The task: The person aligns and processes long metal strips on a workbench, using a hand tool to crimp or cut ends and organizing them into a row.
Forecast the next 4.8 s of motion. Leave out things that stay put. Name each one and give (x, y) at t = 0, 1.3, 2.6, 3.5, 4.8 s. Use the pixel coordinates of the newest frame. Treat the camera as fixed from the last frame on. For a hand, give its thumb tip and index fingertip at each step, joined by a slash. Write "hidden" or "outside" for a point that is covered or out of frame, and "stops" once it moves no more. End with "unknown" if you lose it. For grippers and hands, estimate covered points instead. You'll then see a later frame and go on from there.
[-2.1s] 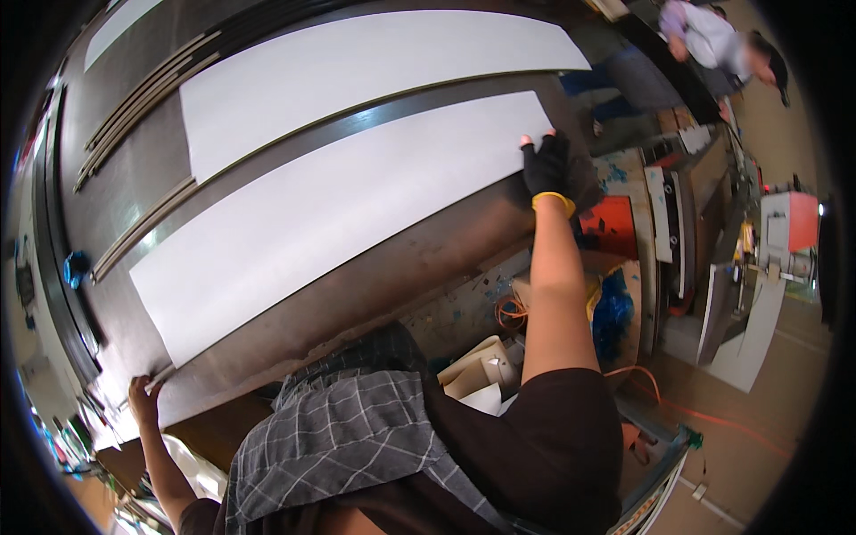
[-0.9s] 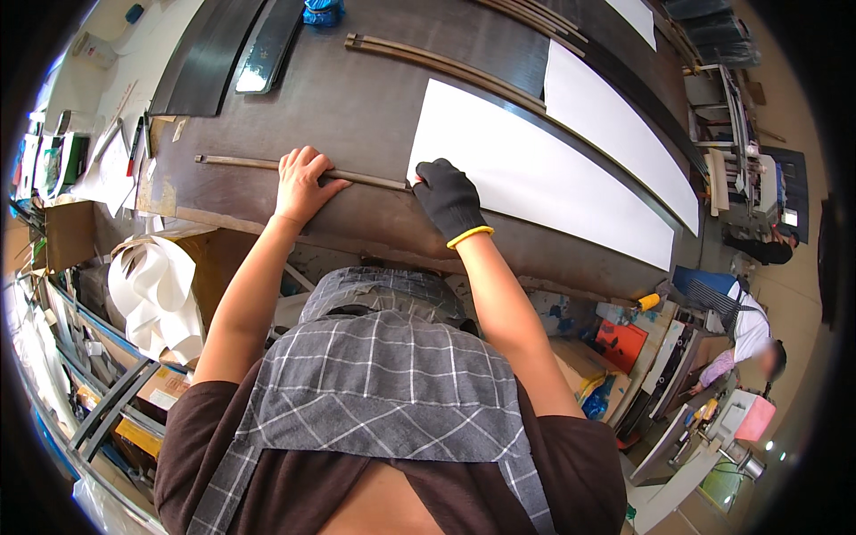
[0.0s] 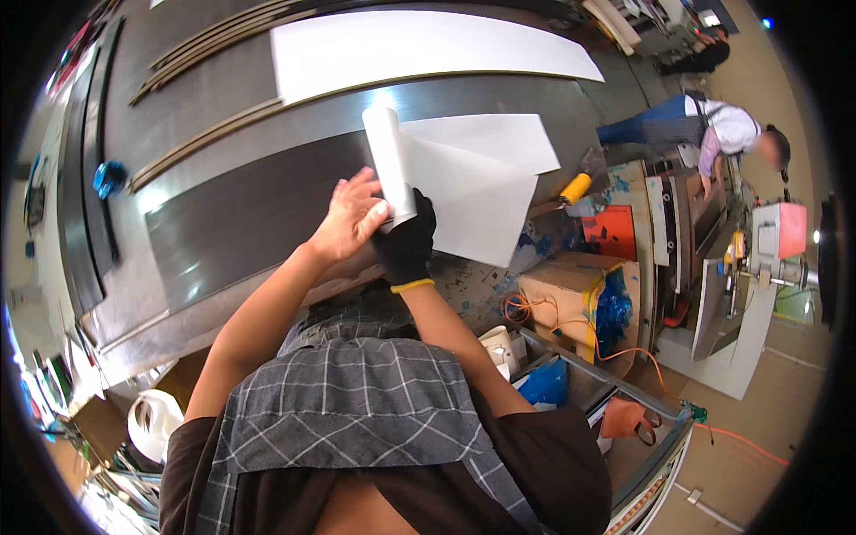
metal rod with black sheet attached: (267, 214) (267, 214) (346, 197) (343, 194) (323, 204)
white backing paper: (448, 181) (117, 451) hidden hidden hidden
yellow-handled heating iron: (580, 182) (545, 245) (558, 192) (574, 197) (236, 312)
left hand: (386, 210)/(391, 208) (127, 458)/(135, 468) (137, 332)/(128, 329) (143, 331)/(133, 324) (149, 325)/(134, 315)
right hand: (370, 220)/(403, 190) (534, 238)/(534, 240) (561, 197)/(552, 200) (582, 196)/(569, 201) (254, 332)/(254, 308)

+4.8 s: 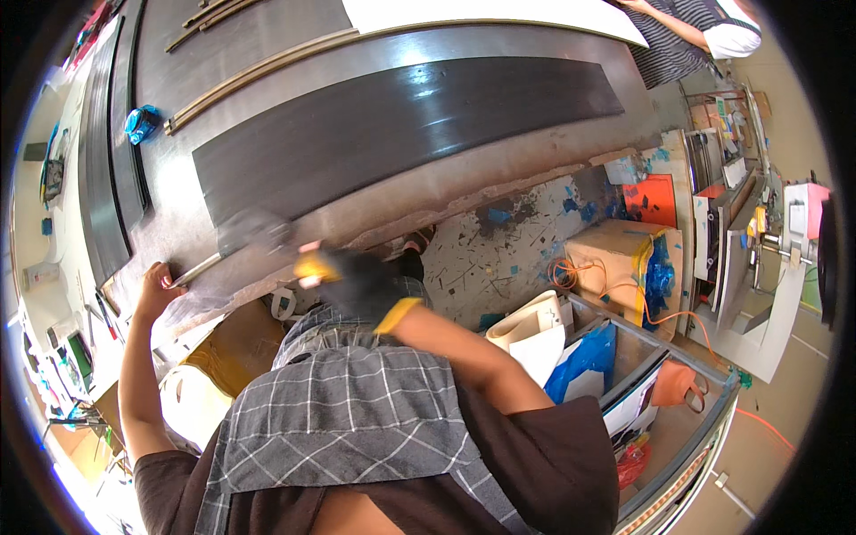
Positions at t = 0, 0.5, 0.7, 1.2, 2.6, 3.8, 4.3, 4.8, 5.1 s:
metal rod with black sheet attached: (401, 131) (411, 124) (421, 122) (400, 124) (454, 84) (611, 50) (611, 50) hidden hidden
metal rod with black sheet attached: (294, 58) (294, 58) (294, 58) (294, 58) (294, 58) (290, 67) (294, 63) (371, 61) (368, 92)
metal rod with black sheet attached: (294, 51) (294, 51) (294, 51) (294, 51) (294, 51) (294, 50) (326, 28) (337, 1) (311, 34)
white backing paper: (495, 9) (495, 9) (495, 9) (495, 9) (495, 9) outside (515, 1) (508, 14) (490, 39)
yellow-handled heating iron: (297, 257) (599, 136) (643, 131) (638, 137) stops
left hand: (182, 294)/(165, 285) (174, 301)/(157, 290) (171, 320)/(156, 308) (178, 301)/(166, 296) (220, 260)/(218, 246) (390, 31)/(378, 12) (388, 37)/(352, 23) (334, 62)/(291, 64) (344, 83)/(304, 88)
right hand: (318, 280)/(318, 253) (594, 149)/(594, 155) (629, 123)/(640, 138) (488, 128)/(508, 94) (469, 147)/(491, 124) (409, 15)/outside (531, 16)/(555, 8) (619, 36)/(628, 45) (624, 50)/(631, 62)

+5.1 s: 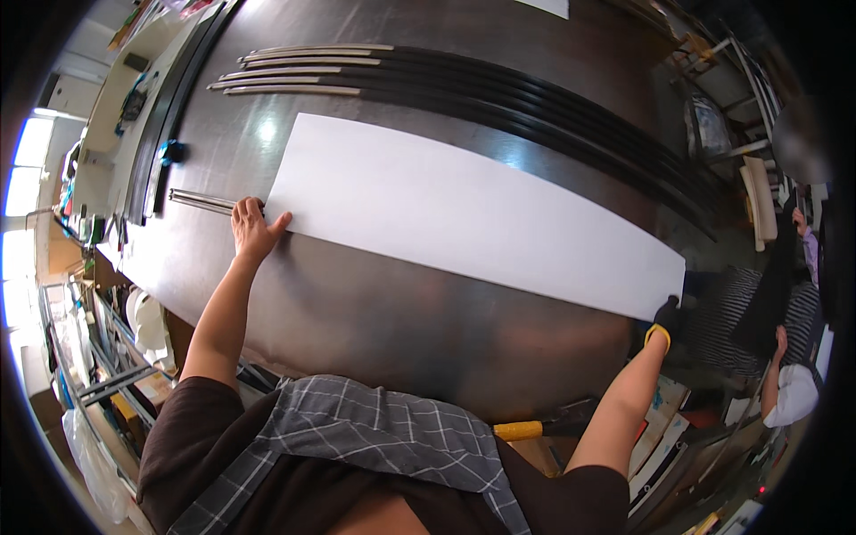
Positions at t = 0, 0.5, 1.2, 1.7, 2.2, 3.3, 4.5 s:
metal rod with black sheet attached: (301, 234) (236, 253) (237, 245) (217, 278) (197, 283) (209, 288) (193, 321)
metal rod with black sheet attached: (221, 201) (218, 250) (159, 250) stops
white backing paper: (481, 221) (418, 249) (328, 242) (289, 282) (293, 285) (323, 287) (330, 287)
left hand: (289, 216)/(260, 205) (258, 251)/(232, 233) (170, 216)/(172, 216) (156, 243)/(158, 240) (172, 259)/(167, 248) (210, 288)/(204, 278) (303, 360)/(309, 356)
right hand: (674, 293)/(676, 309) (569, 320)/(602, 308) (295, 277)/(314, 275) (299, 307)/(297, 316) (225, 291)/(230, 288) (258, 282)/(265, 286) (305, 348)/(324, 339)

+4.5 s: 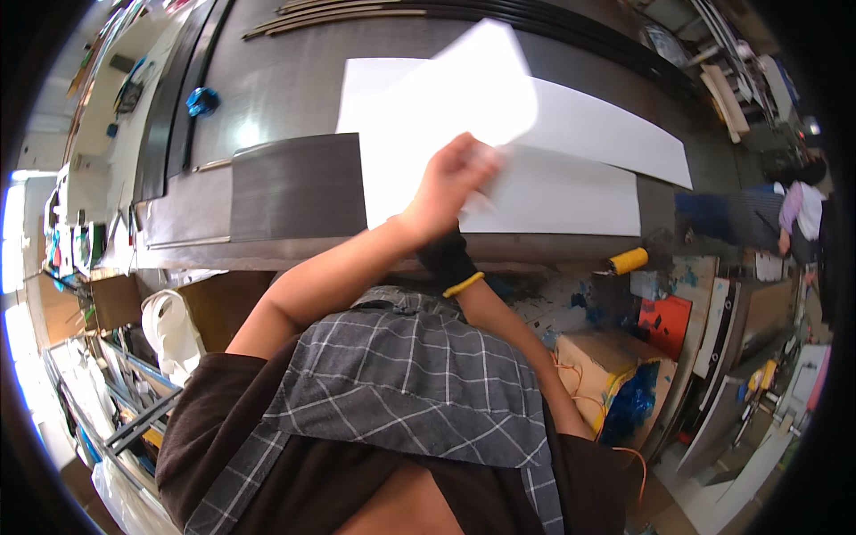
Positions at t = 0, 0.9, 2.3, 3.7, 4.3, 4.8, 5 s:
metal rod with black sheet attached: (308, 187) (308, 187) (347, 189) (407, 192) (409, 184) (417, 197) (418, 193)
white backing paper: (461, 127) (701, 215) hidden hidden hidden hidden hidden
yellow-handled heating iron: (634, 258) (634, 258) (327, 271) (331, 257) (393, 259) (520, 251) (632, 260)
left hand: (479, 167)/(477, 169) (488, 208)/(495, 203) (202, 248)/(195, 239) (199, 249)/(191, 240) stops
right hand: (432, 213)/(444, 204) (720, 267)/(712, 253) (311, 294)/(327, 274) (335, 282)/(351, 261) (394, 287)/(408, 269) (510, 272)/(519, 272) (636, 264)/(624, 265)

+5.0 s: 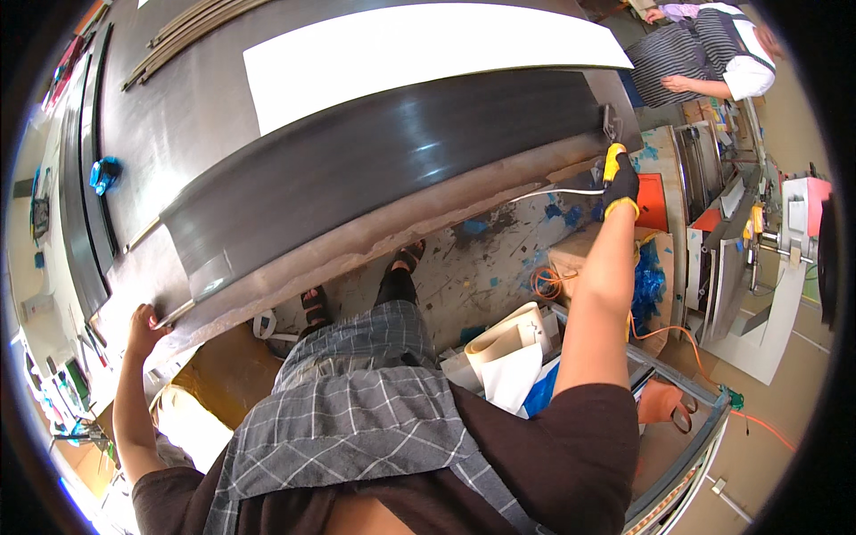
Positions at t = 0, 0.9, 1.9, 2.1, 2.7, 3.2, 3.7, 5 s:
metal rod with black sheet attached: (374, 158) (411, 144) (298, 184) (299, 190) (323, 177) (500, 52) (572, 35) hidden
metal rod with black sheet attached: (144, 233) (144, 233) (144, 233) (144, 233) (144, 233) (144, 233) (264, 158) (334, 146)
white backing paper: (421, 44) (421, 44) (421, 44) (421, 44) (421, 44) (421, 44) (397, 53) (531, 103)
left hand: (168, 334)/(152, 324) (164, 337)/(148, 325) (175, 325)/(161, 323) (177, 327)/(163, 324) (123, 301)/(108, 303) (327, 179)/(311, 170) (243, 171)/(223, 165) (196, 296)/(182, 293)
right hand: (618, 150)/(607, 154) (590, 143)/(587, 152) (200, 328)/(193, 274) (211, 294)/(223, 247) (466, 88)/(424, 94) (594, 63)/(566, 59) (461, 60)/(480, 36) (623, 166)/(635, 174)

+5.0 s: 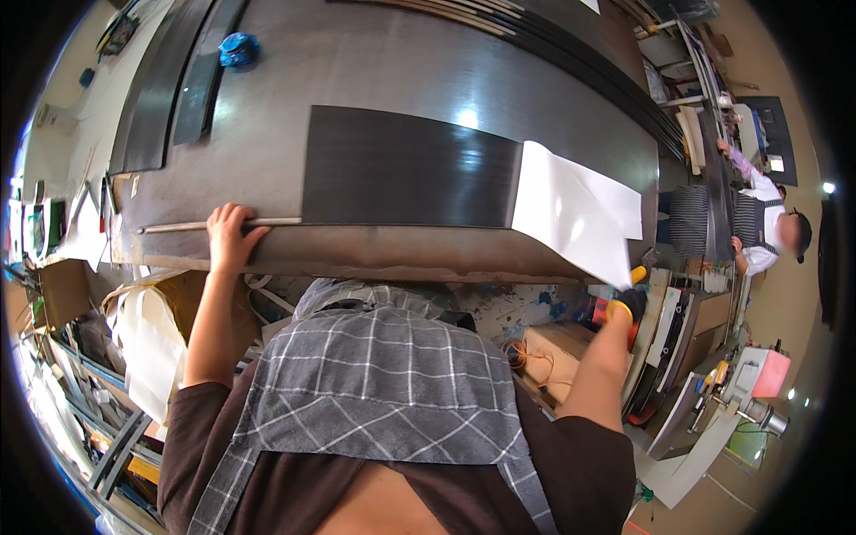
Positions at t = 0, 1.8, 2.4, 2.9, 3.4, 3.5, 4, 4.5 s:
metal rod with black sheet attached: (435, 171) (444, 164) (451, 164) (468, 180) (458, 173) stops
white backing paper: (575, 211) (79, 355) hidden hidden hidden hidden hidden hidden
yellow-handled heating iron: (639, 273) (587, 277) (299, 243) (620, 260) (296, 238) (322, 241) (614, 255) (378, 244)
left hand: (263, 229)/(250, 218) (92, 317)/(86, 334) (216, 220)/(206, 215) (194, 224)/(185, 217) (208, 220)/(201, 211) (207, 224)/(199, 214) (197, 230)/(188, 217) (205, 230)/(195, 215)
right hand: (620, 286)/(625, 296) (575, 279)/(574, 281) (314, 273)/(329, 250) (618, 261)/(613, 262) (325, 265)/(334, 240) (344, 268)/(353, 242) (615, 269)/(607, 271) (388, 272)/(399, 253)

